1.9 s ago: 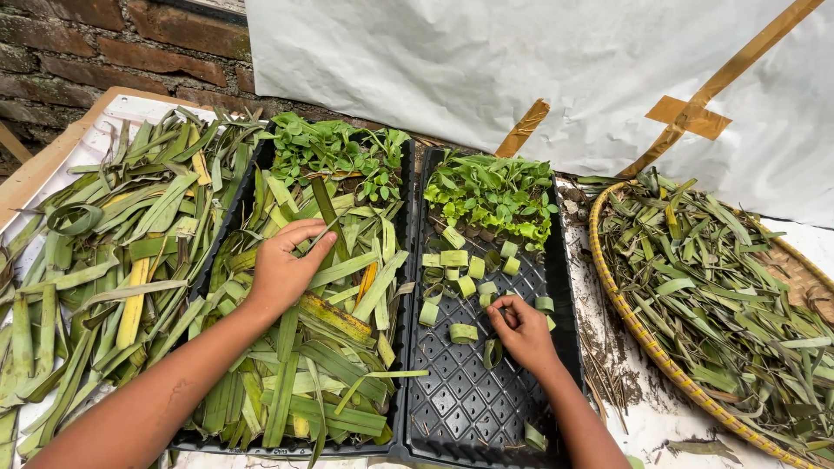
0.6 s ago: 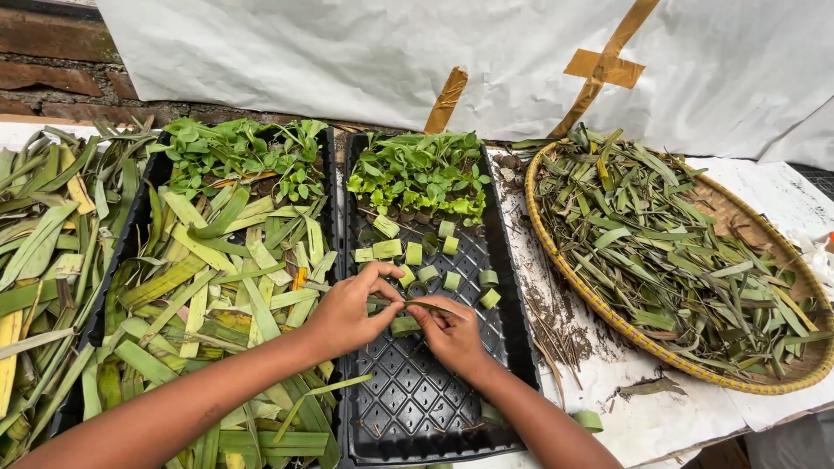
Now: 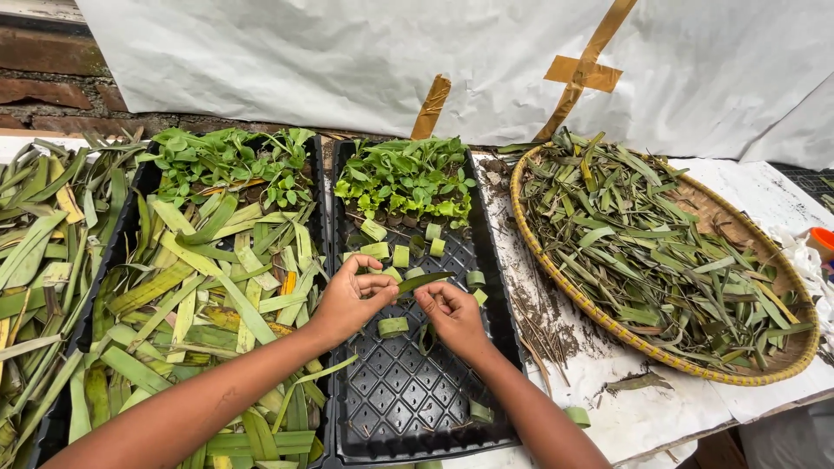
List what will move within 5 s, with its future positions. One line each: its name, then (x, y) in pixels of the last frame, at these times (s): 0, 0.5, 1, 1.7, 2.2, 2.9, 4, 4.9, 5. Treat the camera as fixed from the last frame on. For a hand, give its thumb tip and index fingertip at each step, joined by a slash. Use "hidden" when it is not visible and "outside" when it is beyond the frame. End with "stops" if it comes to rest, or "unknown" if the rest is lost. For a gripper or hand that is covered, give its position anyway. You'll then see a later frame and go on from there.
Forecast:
green leaf strip: (420, 280) (414, 279) (386, 280) (406, 260) (422, 275) (414, 306) (412, 312) (397, 290) (395, 284)
left hand: (394, 291)/(382, 269) (393, 289)/(372, 275) (382, 283)/(368, 274) (372, 272)/(371, 272) (390, 293)/(396, 271) (389, 304)/(415, 283) (409, 314)/(412, 273) (399, 287)/(396, 274) (396, 285)/(393, 273)
right hand: (417, 296)/(416, 301) (436, 280)/(431, 287) (509, 262)/(519, 260) (500, 266)/(553, 261) (427, 286)/(421, 267) (408, 296)/(403, 311) (421, 302)/(413, 291) (426, 295)/(422, 279) (415, 304)/(414, 286)

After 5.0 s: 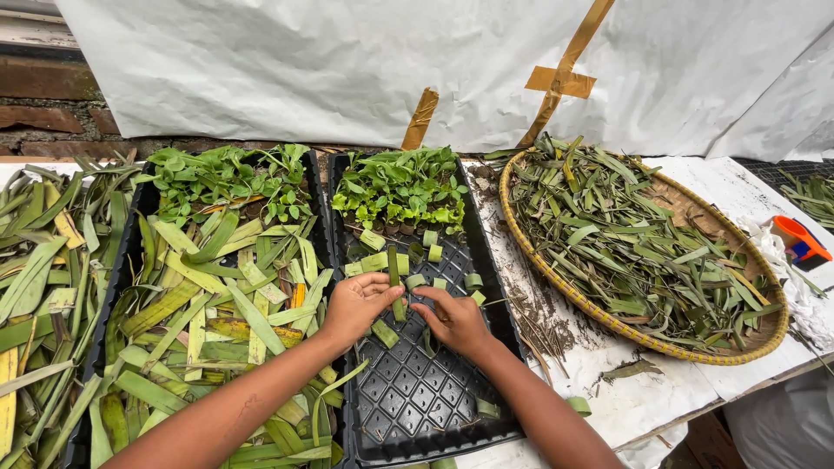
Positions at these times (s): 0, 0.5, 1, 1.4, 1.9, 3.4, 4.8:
green leaf strip: (396, 289) (402, 289) (404, 298) (409, 311) (405, 316) (405, 305) (410, 304)
left hand: (397, 289)/(393, 278) (398, 288)/(404, 283) (395, 295)/(403, 293) (399, 306)/(412, 292) (397, 307)/(412, 293) (398, 301)/(412, 279) (408, 299)/(397, 263)
right hand: (417, 306)/(415, 289) (410, 311)/(407, 317) (414, 308)/(413, 318) (415, 308)/(415, 318) (410, 307)/(410, 312) (407, 320)/(410, 318) (411, 312)/(413, 309)

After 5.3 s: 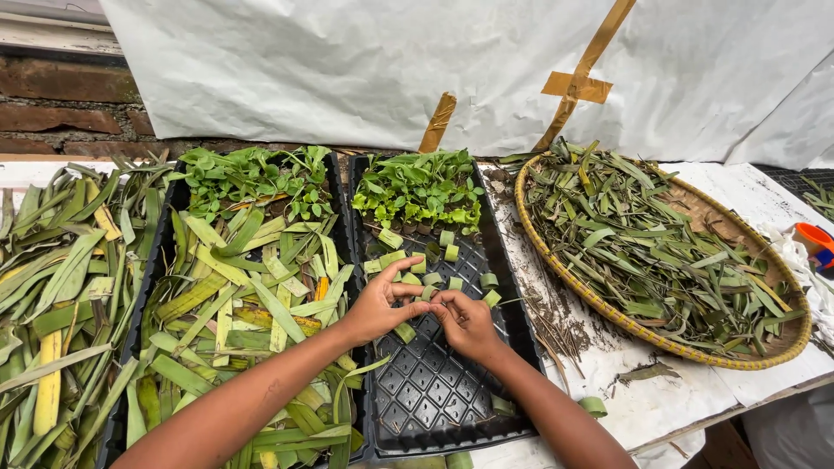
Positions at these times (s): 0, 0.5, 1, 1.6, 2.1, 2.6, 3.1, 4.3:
green leaf strip: (427, 294) (420, 304) (424, 304) (425, 309) (423, 316) (424, 317) (421, 307) (420, 300)
left hand: (428, 306)/(421, 256) (418, 290)/(408, 258) (425, 309)/(437, 273) (422, 299)/(419, 269) (426, 304)/(425, 278) (428, 305)/(427, 282) (423, 297)/(414, 270) (428, 305)/(412, 285)
right hand: (432, 307)/(431, 306) (444, 293)/(434, 284) (433, 303)/(426, 293) (434, 306)/(429, 298) (430, 312)/(429, 310) (434, 308)/(433, 301) (428, 310)/(427, 308) (438, 303)/(426, 300)

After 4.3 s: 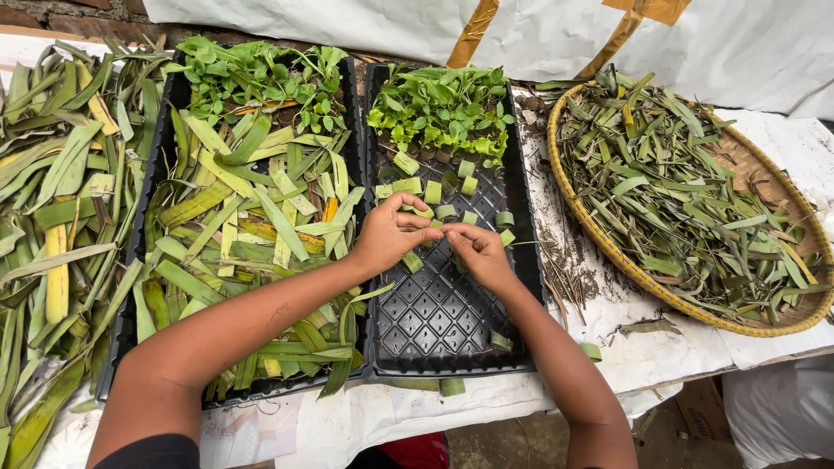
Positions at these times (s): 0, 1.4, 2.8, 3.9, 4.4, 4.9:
left hand: (442, 234)/(427, 211) (438, 232)/(434, 203) (446, 231)/(427, 187) (437, 219)/(420, 191) (432, 215)/(423, 189) (435, 218)/(431, 197)
right hand: (453, 233)/(441, 229) (444, 239)/(438, 228) (472, 217)/(481, 214) (455, 225)/(459, 220) (474, 221)/(463, 236) (477, 223)/(462, 236)

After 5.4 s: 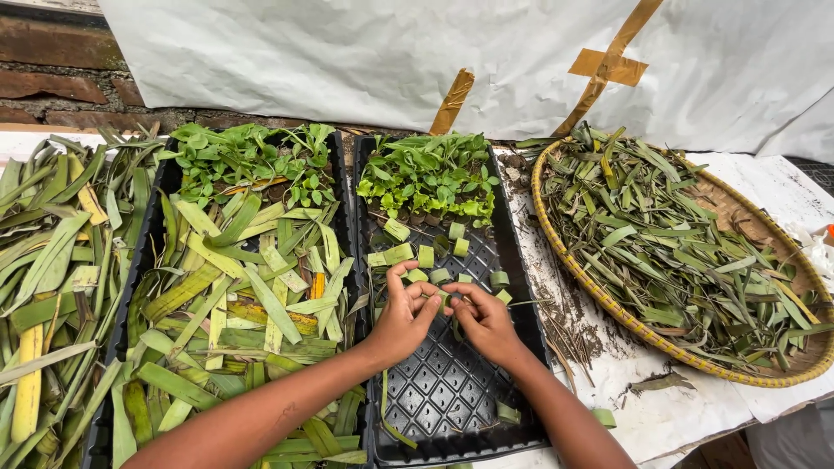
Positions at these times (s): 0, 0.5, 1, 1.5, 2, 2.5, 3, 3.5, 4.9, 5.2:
left hand: (434, 299)/(420, 265) (445, 303)/(431, 270) (437, 294)/(427, 270) (437, 298)/(424, 264) (434, 295)/(421, 271) (435, 297)/(430, 280) (434, 296)/(432, 280) (438, 313)/(442, 295) (439, 300)/(421, 278) (438, 307)/(423, 277)
right hand: (452, 304)/(442, 289) (457, 290)/(450, 286) (449, 308)/(450, 299) (490, 294)/(455, 277) (460, 303)/(473, 273) (455, 305)/(450, 282) (451, 306)/(450, 279) (449, 326)/(456, 295) (451, 308)/(470, 291) (453, 307)/(465, 292)

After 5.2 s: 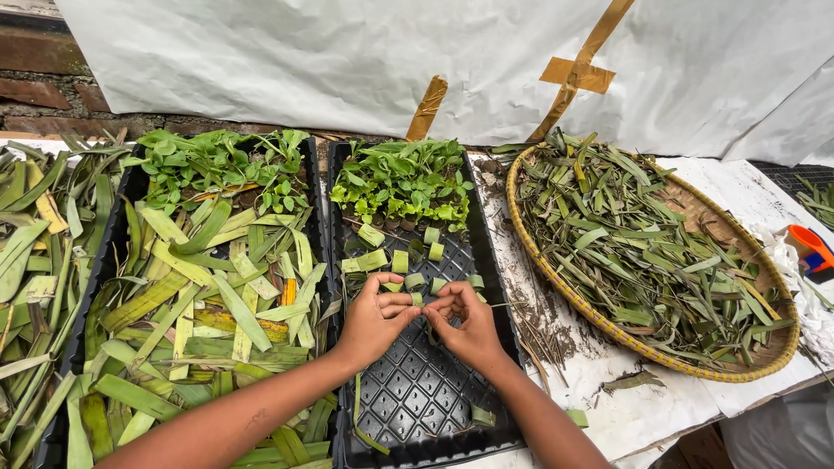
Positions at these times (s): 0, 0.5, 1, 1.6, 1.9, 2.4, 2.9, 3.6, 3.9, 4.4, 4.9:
green leaf strip: (417, 300) (419, 300) (422, 308) (425, 316) (424, 313) (423, 310) (422, 306) (421, 307) (421, 299) (424, 306) (420, 295)
left hand: (413, 311)/(399, 282) (415, 310)/(394, 275) (412, 311)/(388, 272) (418, 317)/(402, 288) (418, 315)/(405, 289) (417, 314)/(403, 289) (418, 314)/(403, 287) (420, 317)/(398, 311) (416, 301)/(390, 291) (417, 302)/(393, 289) (412, 295)/(388, 283)
right hand: (428, 311)/(440, 295) (430, 309)/(439, 295) (432, 307)/(442, 291) (431, 312)/(447, 300) (429, 313)/(447, 298) (431, 308)/(454, 294) (427, 308)/(449, 292) (431, 313)/(447, 302) (432, 303)/(453, 286) (439, 295)/(449, 284) (454, 291)/(440, 293)

